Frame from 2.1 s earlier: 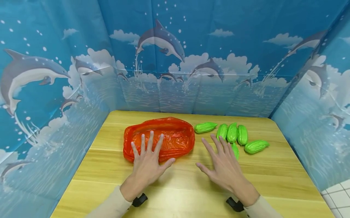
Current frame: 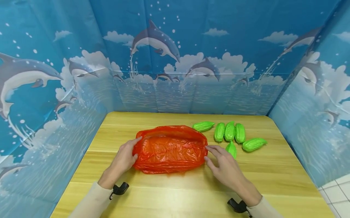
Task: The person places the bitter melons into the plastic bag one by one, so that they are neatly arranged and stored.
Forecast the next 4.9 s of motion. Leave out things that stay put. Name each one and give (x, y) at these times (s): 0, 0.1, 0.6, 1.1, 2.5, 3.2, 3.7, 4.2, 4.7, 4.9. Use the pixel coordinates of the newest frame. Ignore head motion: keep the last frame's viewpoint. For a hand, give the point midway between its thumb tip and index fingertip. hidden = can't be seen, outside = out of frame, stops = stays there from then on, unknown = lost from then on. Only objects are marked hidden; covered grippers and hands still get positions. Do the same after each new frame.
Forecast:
red plastic bag: (170, 150) (173, 151) (180, 153) stops
green bitter melon: (231, 154) (231, 154) (231, 154) (231, 154) (231, 155) (234, 150) (233, 148) (226, 142) (216, 141) (211, 141)
left hand: (145, 146) (146, 146) (153, 147) stops
right hand: (210, 152) (213, 153) (222, 156) (234, 148) (233, 148) (236, 143) (235, 140) (229, 135) (219, 135) (213, 135)

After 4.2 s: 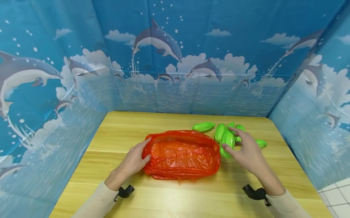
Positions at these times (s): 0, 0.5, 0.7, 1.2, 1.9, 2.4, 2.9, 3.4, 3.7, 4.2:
green bitter melon: (227, 144) (218, 142) (212, 142) (200, 144) (185, 143) (177, 145) (169, 149) (157, 152) stops
right hand: (230, 136) (221, 136) (215, 136) (201, 136) (186, 136) (178, 139) (170, 143) (167, 144) (168, 144) (171, 141)

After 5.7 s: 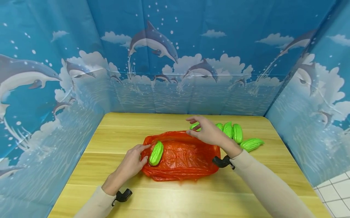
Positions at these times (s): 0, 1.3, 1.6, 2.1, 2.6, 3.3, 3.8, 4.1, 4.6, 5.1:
green bitter melon: (199, 127) (199, 127) (199, 127) (201, 126) (201, 126) (202, 125) (204, 123) (205, 122) stops
right hand: (192, 126) (210, 122) (208, 123) (207, 125) (209, 125) (210, 125) (211, 123) (211, 121) stops

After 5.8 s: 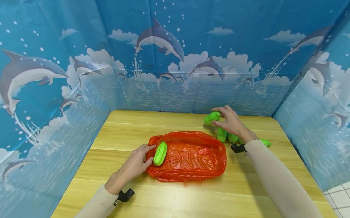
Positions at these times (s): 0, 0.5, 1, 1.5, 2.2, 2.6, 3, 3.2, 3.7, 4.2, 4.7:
green bitter melon: (212, 117) (213, 117) (212, 117) (212, 116) (209, 116) (207, 117) (205, 118) (204, 120) (199, 124) (195, 131) (192, 134)
right hand: (217, 117) (219, 116) (217, 115) (216, 113) (213, 112) (210, 114) (208, 115) (206, 116) (201, 120) (196, 124) (192, 128)

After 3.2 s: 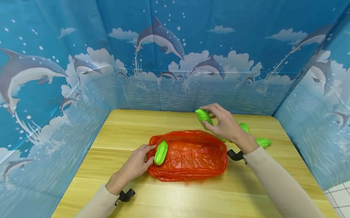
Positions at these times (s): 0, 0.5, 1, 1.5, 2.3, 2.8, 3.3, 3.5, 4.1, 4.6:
green bitter melon: (205, 119) (200, 124) (195, 130) (192, 134) (187, 138) (185, 141) (180, 146) (178, 148) (175, 153) (171, 156)
right hand: (207, 116) (202, 120) (197, 123) (193, 127) (189, 130) (186, 133) (181, 137) (179, 138) (177, 143) (177, 146)

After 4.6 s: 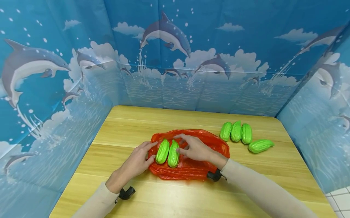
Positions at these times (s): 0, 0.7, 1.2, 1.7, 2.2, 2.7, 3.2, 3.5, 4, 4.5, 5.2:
right hand: (180, 145) (184, 146) (188, 144) (195, 138) (202, 131) (218, 122) (228, 121) (230, 124) (230, 128) (229, 126) (226, 124)

